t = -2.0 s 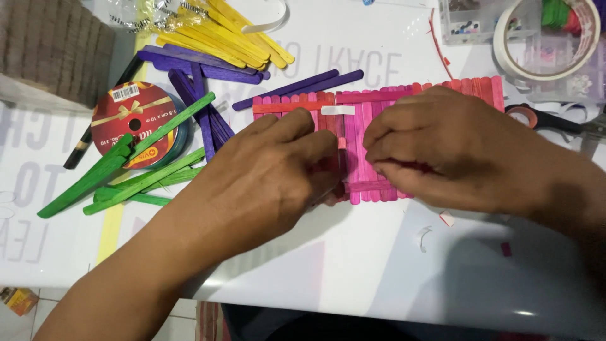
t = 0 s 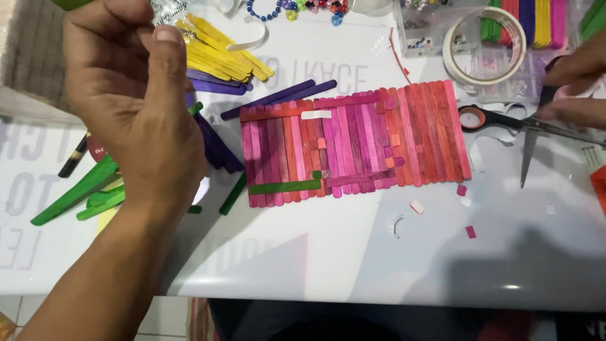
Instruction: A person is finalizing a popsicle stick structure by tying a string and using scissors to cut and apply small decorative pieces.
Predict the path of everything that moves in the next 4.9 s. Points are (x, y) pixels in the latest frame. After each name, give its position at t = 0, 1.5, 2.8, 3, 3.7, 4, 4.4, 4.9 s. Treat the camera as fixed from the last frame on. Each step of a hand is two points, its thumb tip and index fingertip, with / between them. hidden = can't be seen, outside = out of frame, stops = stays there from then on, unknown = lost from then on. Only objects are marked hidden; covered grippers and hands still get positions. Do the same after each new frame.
small red stick piece with white tape backing: (417, 207) (417, 207) (417, 207) (417, 207) (417, 207) (416, 213) (419, 202) (434, 218)
small magenta stick piece: (471, 232) (471, 232) (459, 232) (458, 227) (444, 214) stops
left hand: (163, 22)/(144, 18) (204, 164)/(239, 137) (335, 187)/(309, 169) (335, 190)/(311, 170) (341, 192)/(317, 170) (345, 197)/(321, 174) (360, 192)/(330, 180) (435, 226)/(447, 215)
right hand: (537, 113)/(534, 81) (479, 98)/(483, 89) (473, 230)/(506, 237) (465, 224)/(476, 234) (440, 206)/(424, 199) (423, 215)/(426, 217) (424, 201)/(441, 202) (444, 248)/(431, 232)

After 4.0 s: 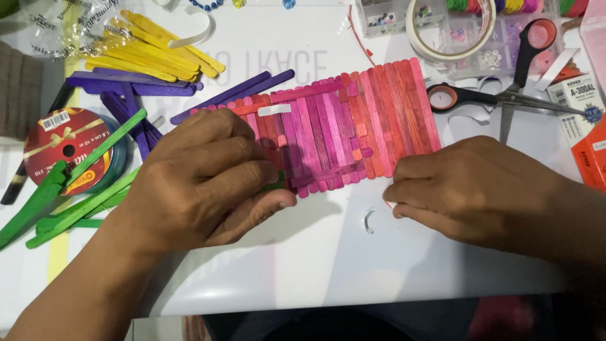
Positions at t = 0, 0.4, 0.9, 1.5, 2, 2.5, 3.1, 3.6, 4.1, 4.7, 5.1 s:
small red stick piece with white tape backing: (391, 204) (387, 195) (397, 215) (377, 202) (377, 208) (378, 216) (377, 184) (382, 199) (373, 203) (382, 198) (372, 202)
left hand: (298, 200)/(272, 176) (309, 195)/(277, 183) (394, 226)/(409, 212) (368, 212)/(372, 208) (371, 218)/(368, 212) (374, 217)/(369, 218) (366, 197)/(375, 186) (371, 205)/(378, 199) (366, 210)/(358, 211) (370, 202)/(378, 202) (365, 209)/(360, 209)
right hand: (398, 205)/(401, 207) (392, 193)/(409, 193) (412, 246)/(397, 229) (377, 202)/(385, 197) (372, 211)/(385, 202) (377, 222)/(388, 211) (376, 180)/(386, 175) (383, 204)/(389, 200) (373, 208)/(384, 209) (387, 204)/(390, 198) (374, 207)/(380, 205)

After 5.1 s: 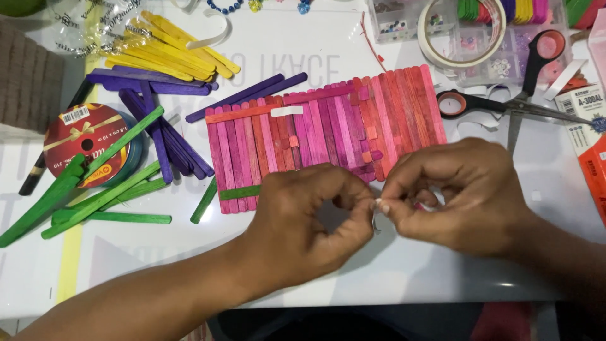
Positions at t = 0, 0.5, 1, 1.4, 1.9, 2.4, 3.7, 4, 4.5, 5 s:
left hand: (371, 209)/(366, 209) (373, 205)/(379, 210) (375, 214)/(384, 209) (383, 216)/(392, 191) (377, 214)/(374, 197) (382, 221)/(382, 202) (383, 220)/(383, 201) (380, 216)/(379, 201) (386, 223)/(383, 206) (384, 217)/(381, 206)
right hand: (379, 208)/(384, 206) (390, 210)/(389, 204) (389, 212)/(390, 210) (393, 207)/(389, 206) (372, 200)/(394, 193) (383, 213)/(395, 201) (389, 209)/(421, 227) (398, 213)/(406, 219) (430, 244)/(404, 228) (415, 228)/(393, 206)

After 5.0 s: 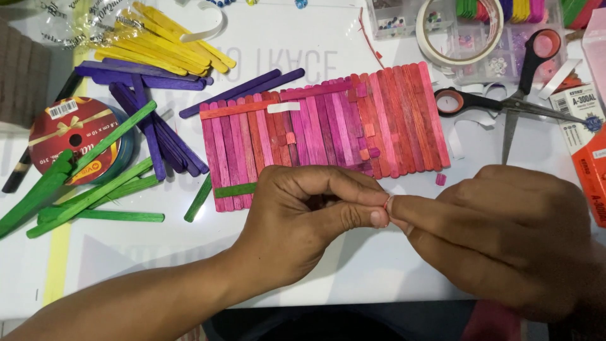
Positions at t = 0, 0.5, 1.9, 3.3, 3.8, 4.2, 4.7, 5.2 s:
small red stick piece with white tape backing: (388, 204) (387, 204) (384, 215) (395, 215) (390, 207) stops
left hand: (387, 219)/(383, 207) (384, 218)/(386, 206) (378, 217)/(371, 218) (392, 225)/(396, 205) (389, 214)/(385, 197) (386, 224)/(387, 207) stops
right hand: (416, 229)/(394, 208) (404, 219)/(422, 224) (384, 216)/(399, 221) (396, 215)/(398, 216) (388, 215)/(393, 211) (385, 213)/(398, 215) (388, 205)/(403, 214) (403, 206)/(409, 200)

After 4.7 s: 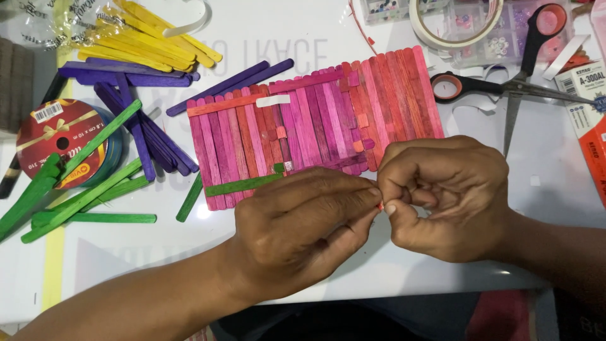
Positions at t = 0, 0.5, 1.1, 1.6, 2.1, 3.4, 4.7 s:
small red stick piece with white tape backing: (382, 207) (382, 202) (380, 203) (385, 215) (382, 205) (388, 220) (392, 230)
left hand: (378, 214)/(374, 198) (375, 220)/(378, 198) (378, 218)/(378, 208) (384, 230)/(384, 217) (376, 222)/(383, 202) (384, 230)/(390, 217) (388, 237)/(395, 228)
right hand: (378, 199)/(394, 207) (392, 199)/(398, 194) (388, 202)/(392, 195) (375, 228)/(397, 216) (401, 205)/(415, 207) (396, 236)/(399, 221) (389, 242)/(411, 232)

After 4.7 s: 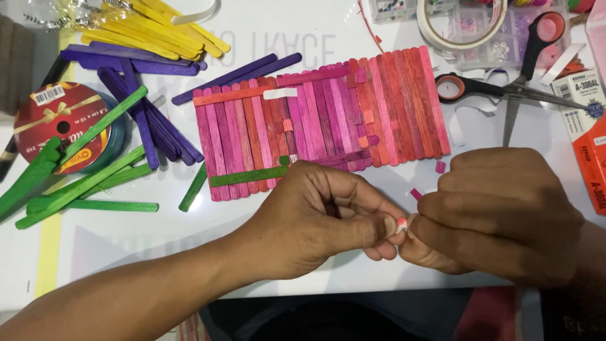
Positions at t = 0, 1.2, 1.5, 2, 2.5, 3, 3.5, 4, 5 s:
small red stick piece with white tape backing: (401, 224) (393, 204) (395, 205) (393, 203) (394, 207) (396, 199) (394, 201) (397, 200) (397, 188)
left hand: (398, 230)/(404, 222) (384, 207)/(390, 200) (383, 208)/(389, 201) (384, 204)/(382, 201) (393, 211)/(389, 212) (393, 204)/(393, 201) (395, 209)/(394, 207) (391, 205)/(395, 204) (389, 206)/(391, 196)
right hand: (397, 236)/(420, 226) (407, 195)/(404, 197) (390, 197)/(402, 200) (391, 199)/(412, 205) (398, 190)/(409, 203) (407, 187)/(398, 197) (396, 185)/(406, 201) (402, 183)/(394, 198) (399, 185)/(410, 193)

